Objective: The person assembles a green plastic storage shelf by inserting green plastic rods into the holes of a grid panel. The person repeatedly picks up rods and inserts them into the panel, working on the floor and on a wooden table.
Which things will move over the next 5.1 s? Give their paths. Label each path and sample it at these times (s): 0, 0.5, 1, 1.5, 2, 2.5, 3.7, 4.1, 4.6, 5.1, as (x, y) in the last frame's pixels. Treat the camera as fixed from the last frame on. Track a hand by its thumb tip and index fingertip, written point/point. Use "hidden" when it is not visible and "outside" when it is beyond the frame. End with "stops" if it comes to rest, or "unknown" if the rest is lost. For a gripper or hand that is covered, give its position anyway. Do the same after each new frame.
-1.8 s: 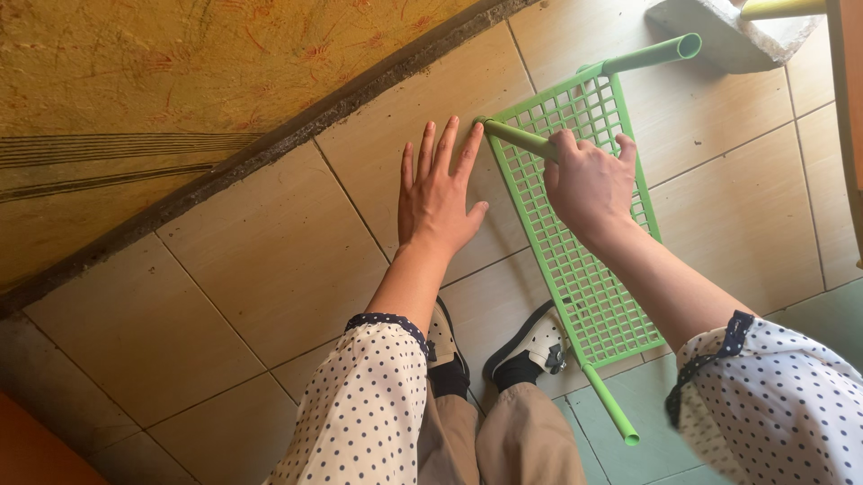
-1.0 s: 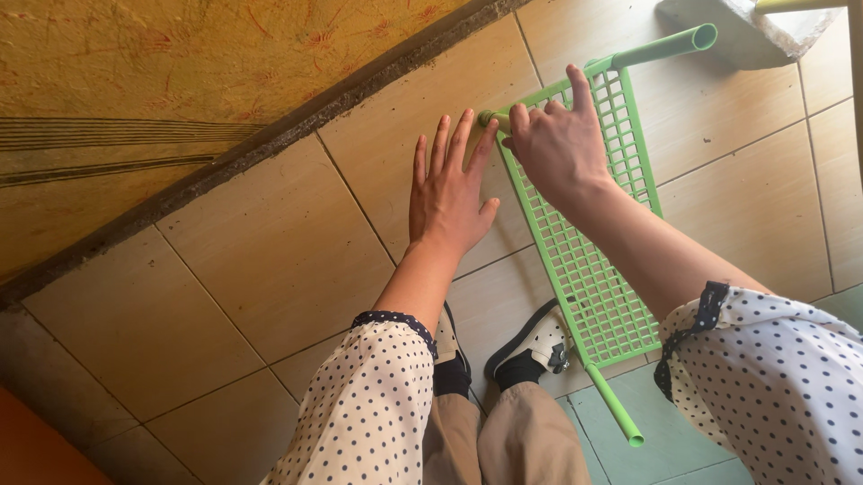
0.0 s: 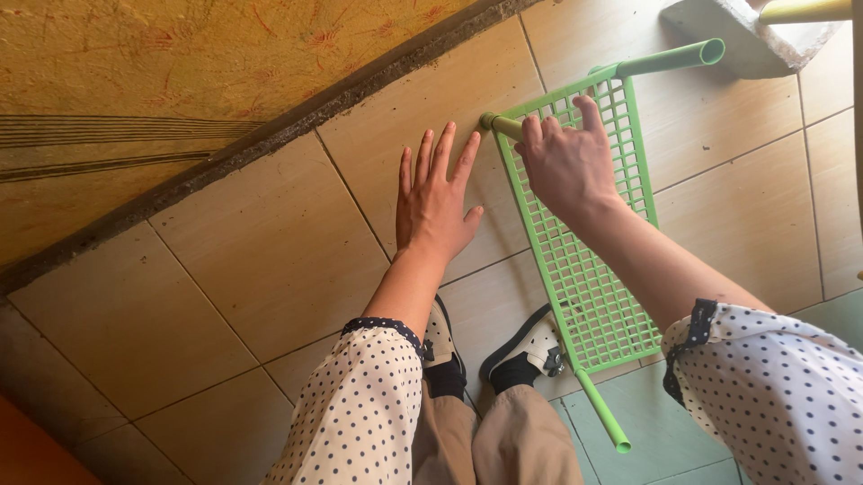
green plastic rod: (510, 128) (506, 127) (500, 129) (504, 128) (504, 138) (512, 147) (494, 152) stops
left hand: (476, 211)/(474, 131) (477, 211)/(475, 132) (481, 215)/(480, 137) (480, 216)/(480, 138) (476, 217)/(476, 139) (477, 217)/(476, 139) (463, 217)/(504, 155) (451, 207)/(508, 157) (471, 222)/(508, 159) (541, 217)/(585, 107)
right hand: (521, 147)/(538, 130) (517, 145)/(533, 125) (510, 137)/(525, 127) (517, 130)/(534, 119) (516, 148)/(529, 138) (517, 172)/(528, 138) (498, 164)/(507, 133) (503, 167)/(511, 136) (506, 171)/(529, 128) (605, 165)/(642, 94)

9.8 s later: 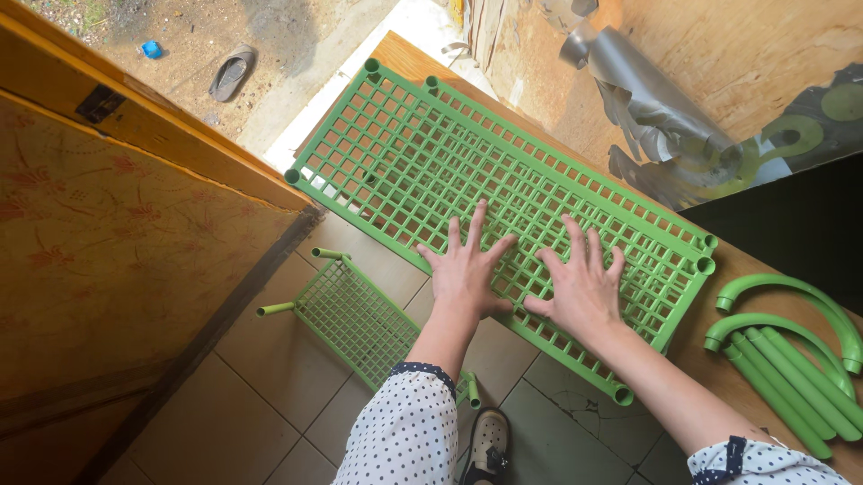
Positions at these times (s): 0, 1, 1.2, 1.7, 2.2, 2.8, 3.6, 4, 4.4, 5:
green plastic grid panel: (492, 222) (357, 378) (359, 382) (370, 368) (375, 359) (377, 358) (381, 353) (380, 352) (391, 346) (422, 336)
left hand: (503, 317)/(514, 236) (392, 453)/(393, 380) (393, 452)/(395, 385) (399, 437)/(404, 375) (400, 434)/(410, 371) (398, 435)/(414, 374) (415, 439)/(421, 375) (413, 435)/(420, 373) (423, 434)/(435, 385) (518, 416)/(538, 380)
right hand: (529, 308)/(543, 254) (419, 439)/(425, 388) (418, 440)/(424, 393) (423, 430)/(431, 385) (425, 428)/(437, 387) (424, 432)/(438, 392) (426, 431)/(441, 394) (431, 424)/(442, 388) (489, 428)/(493, 397) (568, 418)/(577, 391)

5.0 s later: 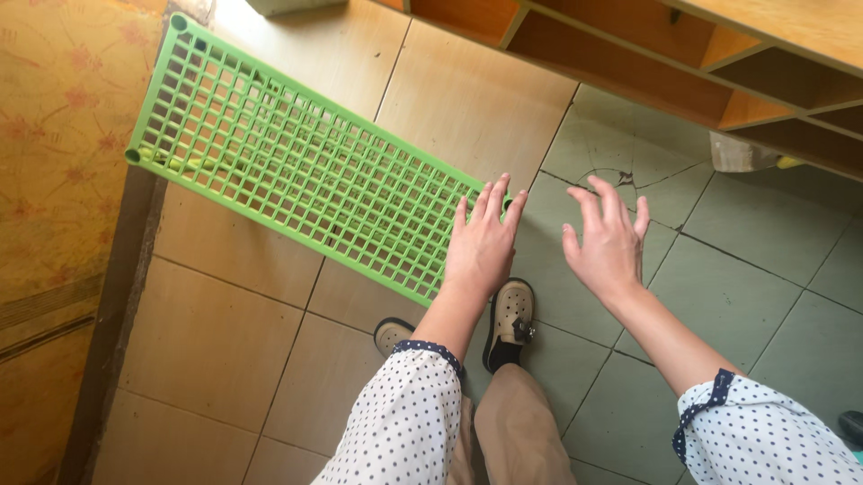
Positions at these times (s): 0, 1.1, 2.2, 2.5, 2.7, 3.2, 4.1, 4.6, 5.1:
green plastic grid panel: (321, 172) (328, 152) (321, 163) (323, 164) (320, 165) (317, 164) (326, 160) (312, 160) (324, 168)
left hand: (500, 246)/(519, 190) (491, 228)/(515, 179) (494, 239)/(510, 180) (494, 238)/(511, 179) (494, 239)/(509, 180) (489, 231)/(506, 181) (478, 240)/(492, 196) (469, 258)/(481, 214) (440, 306)/(456, 256)
right hand: (568, 229)/(576, 190) (540, 214)/(527, 192) (535, 216)/(519, 192) (536, 216)/(519, 192) (534, 215)/(522, 192) (531, 231)/(527, 183) (548, 238)/(515, 189) (547, 245)/(518, 190) (523, 289)/(494, 259)

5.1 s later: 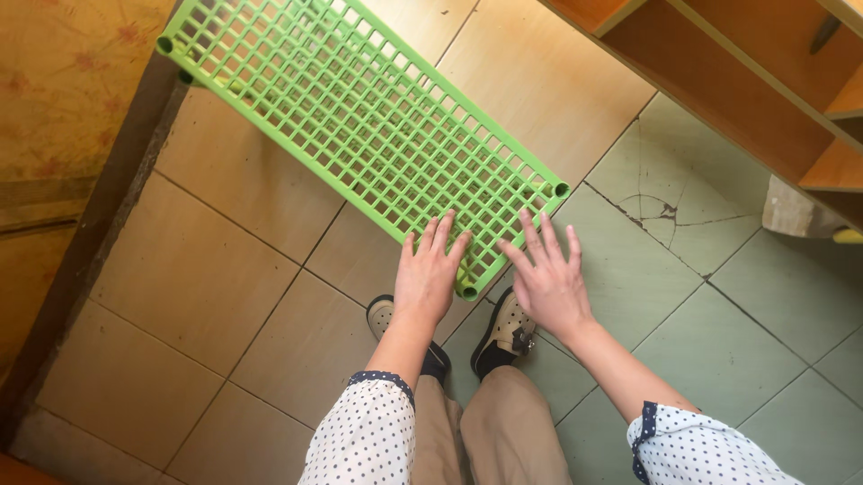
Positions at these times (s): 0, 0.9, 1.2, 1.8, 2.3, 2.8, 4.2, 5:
green plastic grid panel: (361, 115) (416, 128) (424, 130) (424, 129) (423, 125) (415, 134) (408, 155) (381, 154)
left hand: (440, 274)/(466, 230) (429, 326)/(442, 278) (420, 331)/(436, 279) (427, 327)/(434, 286) (429, 338)/(446, 288) (440, 332)/(450, 285) (387, 287)/(361, 234) (342, 221)/(286, 166)
right hand: (522, 275)/(503, 240) (498, 307)/(497, 296) (495, 289)/(496, 287) (470, 301)/(469, 296) (458, 295)/(461, 294) (456, 294)/(457, 291) (483, 308)/(484, 305) (350, 178)/(333, 142)

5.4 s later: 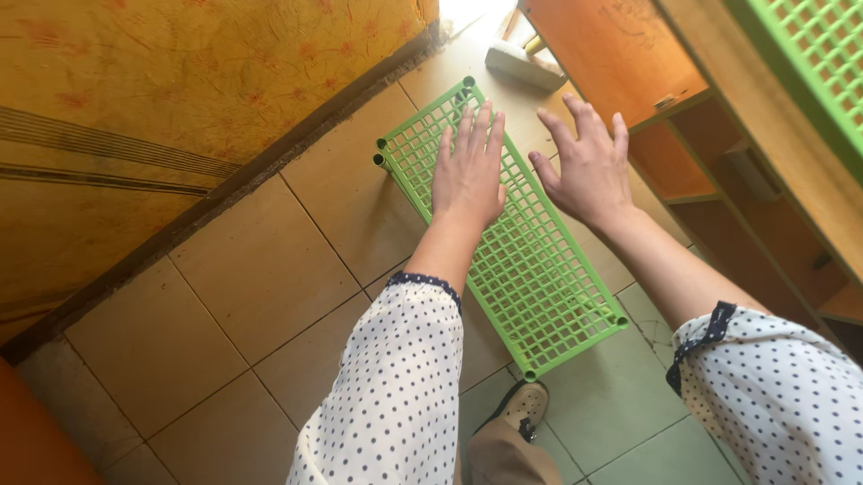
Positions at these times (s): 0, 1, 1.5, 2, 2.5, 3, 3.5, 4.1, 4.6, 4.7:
green plastic grid panel: (499, 232) (499, 232) (515, 238) (509, 241) (510, 253) (502, 260) (500, 264) (498, 267) (504, 269) (505, 271)
left hand: (499, 186)/(498, 110) (453, 134)/(455, 83) (436, 141)/(457, 93) (444, 141)/(462, 89) (444, 148)/(462, 99) (450, 153)/(448, 82) (465, 153)/(441, 88) (466, 150)/(446, 85) (466, 158)/(444, 106) (465, 162)/(445, 106)
right hand: (533, 157)/(544, 113) (491, 112)/(496, 80) (480, 104)/(483, 76) (482, 105)/(486, 88) (483, 117)/(486, 110) (476, 126)/(480, 115) (474, 131)/(476, 122) (470, 135)/(468, 127) (469, 143)/(477, 121) (470, 144)/(476, 121)

